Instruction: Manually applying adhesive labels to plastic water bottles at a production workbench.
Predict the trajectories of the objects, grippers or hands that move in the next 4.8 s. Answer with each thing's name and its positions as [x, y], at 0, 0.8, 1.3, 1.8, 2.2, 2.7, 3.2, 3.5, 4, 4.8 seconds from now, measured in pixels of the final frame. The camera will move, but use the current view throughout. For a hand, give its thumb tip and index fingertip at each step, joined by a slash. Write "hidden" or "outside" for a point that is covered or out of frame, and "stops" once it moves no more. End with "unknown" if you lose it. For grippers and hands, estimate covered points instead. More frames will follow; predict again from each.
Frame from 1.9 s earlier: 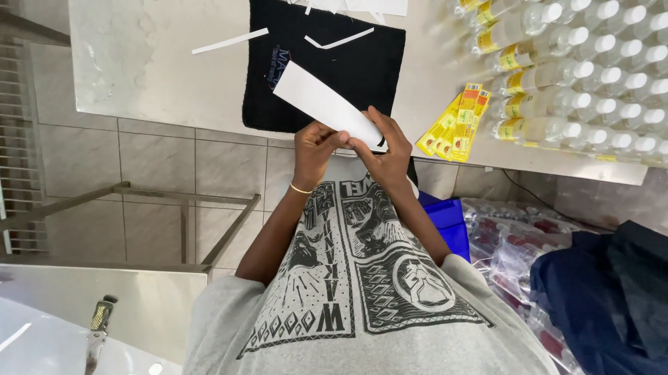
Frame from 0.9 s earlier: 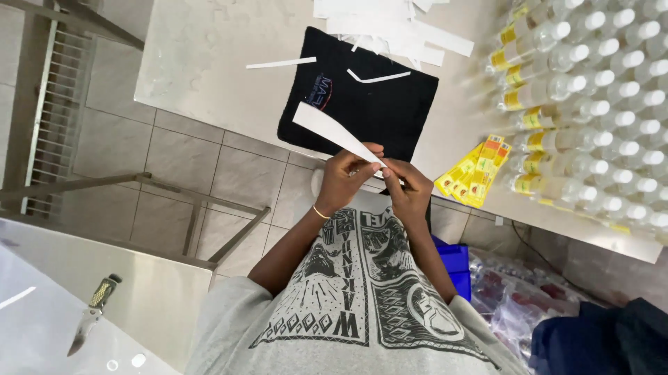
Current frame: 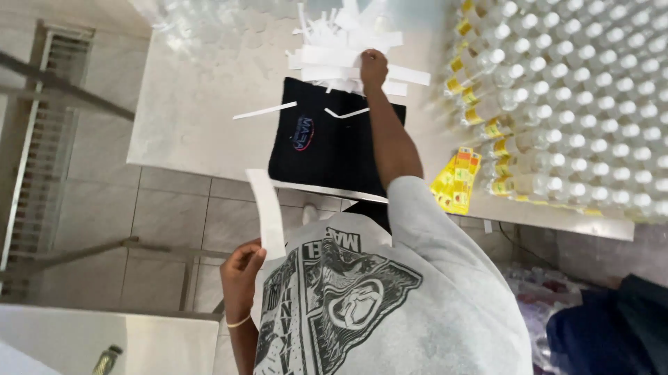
yellow adhesive label: [269, 211] [402, 182] [439, 177] [460, 201] [435, 190] [389, 185] [361, 203] [355, 198] [354, 197] [366, 197]
stack of yellow labels: [457, 182] [457, 182] [457, 182] [457, 182] [457, 182] [457, 182] [452, 174] [445, 179] [438, 198] [525, 172]
left hand: [265, 252]/[265, 250] [383, 198]/[386, 186] [400, 196]/[400, 191] [372, 92]/[368, 88] [422, 174]/[417, 179] [381, 177]/[365, 151] [360, 196]/[346, 177] [354, 194]/[339, 175] [351, 191]/[339, 170] [365, 186]/[350, 170]
right hand: [366, 55]/[365, 54] [389, 201]/[384, 202] [409, 200]/[405, 197] [446, 226]/[448, 224] [436, 206]/[434, 207] [420, 214]/[408, 199] [428, 187]/[458, 180] [441, 203]/[453, 182] [452, 213]/[444, 199] [613, 177]/[615, 145]

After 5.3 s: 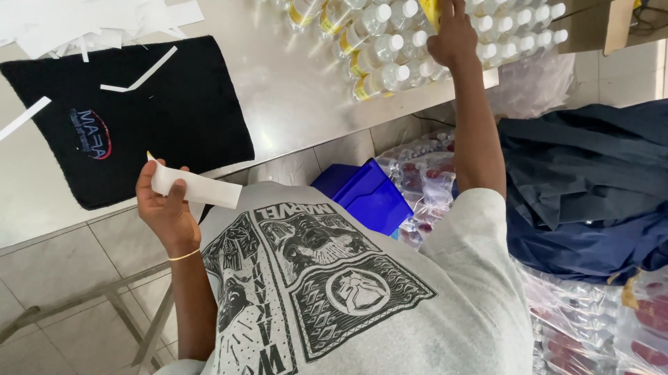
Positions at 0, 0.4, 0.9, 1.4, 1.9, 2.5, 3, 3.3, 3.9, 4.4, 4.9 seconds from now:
yellow adhesive label: [195, 187] [197, 186] [151, 176] outside outside [6, 271] [49, 309] outside outside outside outside
clear plastic water bottle: hidden hidden hidden outside outside [157, 98] [184, 100] [189, 100] [213, 100] [89, 104] [138, 113]
left hand: [181, 179]/[154, 167] [187, 181]/[156, 167] [134, 180]/[88, 153] outside outside outside [39, 317]/[21, 282] outside outside outside outside
right hand: [434, 41]/outside [406, 46]/outside [202, 158]/[188, 144] outside outside [175, 93]/[156, 88] [205, 90]/[182, 88] [195, 101]/[197, 79] [176, 47]/[201, 51] [56, 152]/[60, 117] [145, 124]/[159, 99]

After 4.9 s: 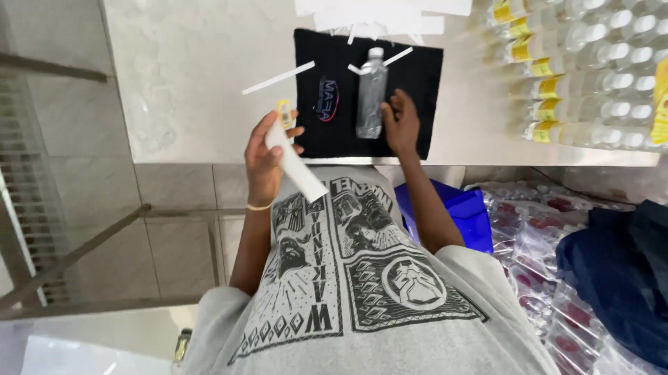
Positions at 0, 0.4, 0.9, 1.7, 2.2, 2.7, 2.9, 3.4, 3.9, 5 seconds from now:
yellow adhesive label: [290, 158] [319, 140] [416, 157] [414, 126] [401, 115] [388, 122] stops
clear plastic water bottle: [372, 95] [400, 91] [421, 102] stops
left hand: [280, 149]/[273, 112] [323, 151]/[339, 104] [389, 170]/[425, 130] [391, 131]/[382, 122] [384, 117]/[374, 107] [369, 122]/[358, 115] [367, 122]/[357, 112] [368, 123]/[357, 117] [366, 123]/[356, 118] [368, 122]/[357, 111]
right hand: [378, 106]/[394, 90] [386, 108]/[419, 86] [445, 150]/[449, 147] [435, 133]/[446, 119] [426, 118]/[422, 116] [416, 118]/[412, 118] [415, 119]/[411, 120] [413, 121]/[408, 121] [412, 122]/[407, 121] [435, 110]/[439, 104]

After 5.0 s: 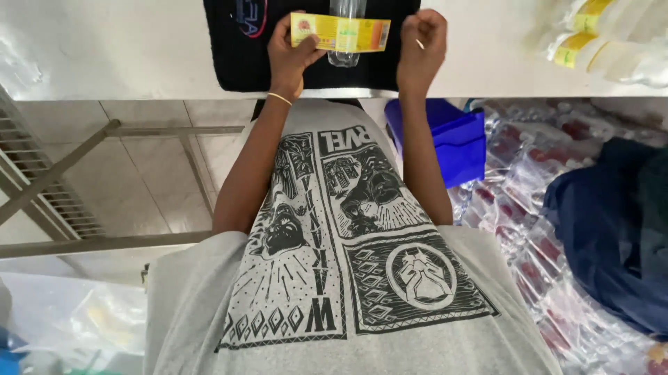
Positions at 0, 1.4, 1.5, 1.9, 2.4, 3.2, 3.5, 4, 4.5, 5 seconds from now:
yellow adhesive label: [341, 33] [327, 88] [310, 86] [320, 35] [341, 111] outside outside outside stops
clear plastic water bottle: [345, 23] [389, 79] [374, 88] [335, 105] [356, 127] outside outside outside stops
left hand: [317, 38]/[303, 19] [349, 67]/[361, 71] [321, 38]/[351, 27] [242, 34]/[320, 17] [209, 107]/[366, 54] outside [143, 64]/[150, 65] outside outside outside
right hand: [408, 22]/[414, 13] [371, 108]/[406, 39] [364, 117]/[406, 49] [336, 147]/[354, 147] [367, 158]/[405, 95] outside outside outside [447, 65]/[479, 61] [438, 56]/[462, 42]

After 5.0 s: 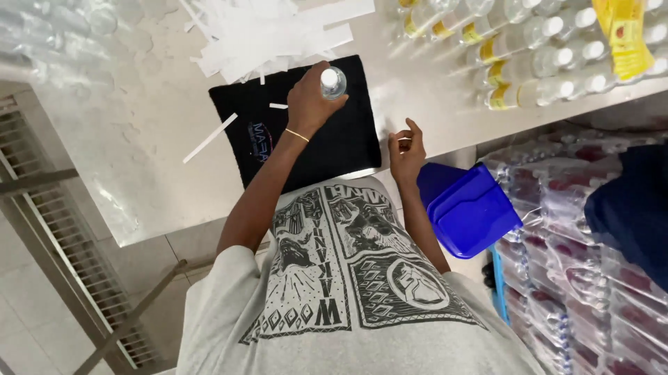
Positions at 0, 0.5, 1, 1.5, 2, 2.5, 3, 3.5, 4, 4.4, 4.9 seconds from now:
clear plastic water bottle: [333, 83] [351, 81] [333, 113] [287, 126] [310, 124] [316, 123] [302, 137] stops
yellow adhesive label: hidden hidden hidden hidden hidden [651, 2] [288, 98] [267, 125] [265, 137] [273, 149] [227, 167]
white label backing paper: hidden hidden hidden hidden hidden [651, 2] [288, 98] [267, 125] [265, 137] [273, 149] [349, 45]
left hand: [343, 97]/[326, 66] [365, 88]/[346, 60] [335, 97]/[303, 90] [305, 129]/[267, 115] [327, 127]/[288, 108] [322, 133]/[294, 112] [325, 140]/[325, 139] [312, 153]/[308, 146] [319, 154]/[314, 152] [321, 170]/[319, 160] [248, 202]/[242, 203]
right hand: [393, 133]/[407, 119] [393, 139]/[402, 126] [333, 139]/[348, 116] [382, 114]/[390, 99] [599, 19]/[623, 13] [654, 16]/[645, 14] [350, 124]/[355, 101] [319, 152]/[324, 124] [323, 159]/[324, 142] [333, 150]/[329, 148] [384, 52]/[380, 58]

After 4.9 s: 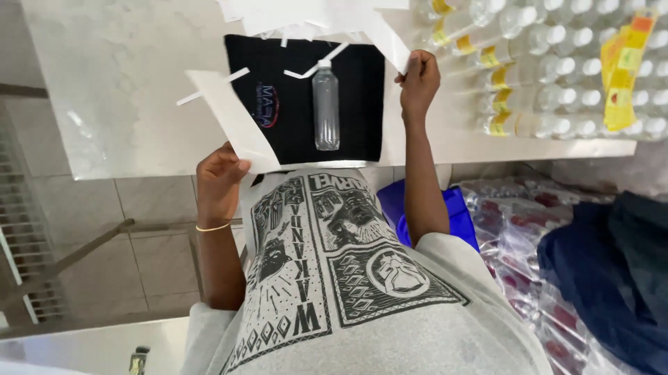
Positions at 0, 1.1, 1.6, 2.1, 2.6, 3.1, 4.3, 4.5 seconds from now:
yellow adhesive label: [235, 120] [311, 80] [346, 68] [373, 123] [333, 112] [325, 112] [321, 133] [321, 133]
left hand: [248, 162]/[241, 162] [298, 118]/[286, 96] [312, 124]/[316, 119] [241, 5]/outside [324, 94]/[329, 89] [316, 112]/[314, 109] [319, 137]/[312, 139] [319, 137]/[313, 139]
right hand: [416, 52]/[409, 57] [317, 127]/[317, 128] [324, 127]/[325, 133] [366, 146]/[360, 144] [366, 136]/[361, 120] [342, 121]/[346, 113] [336, 130]/[340, 140] [335, 130]/[339, 141]

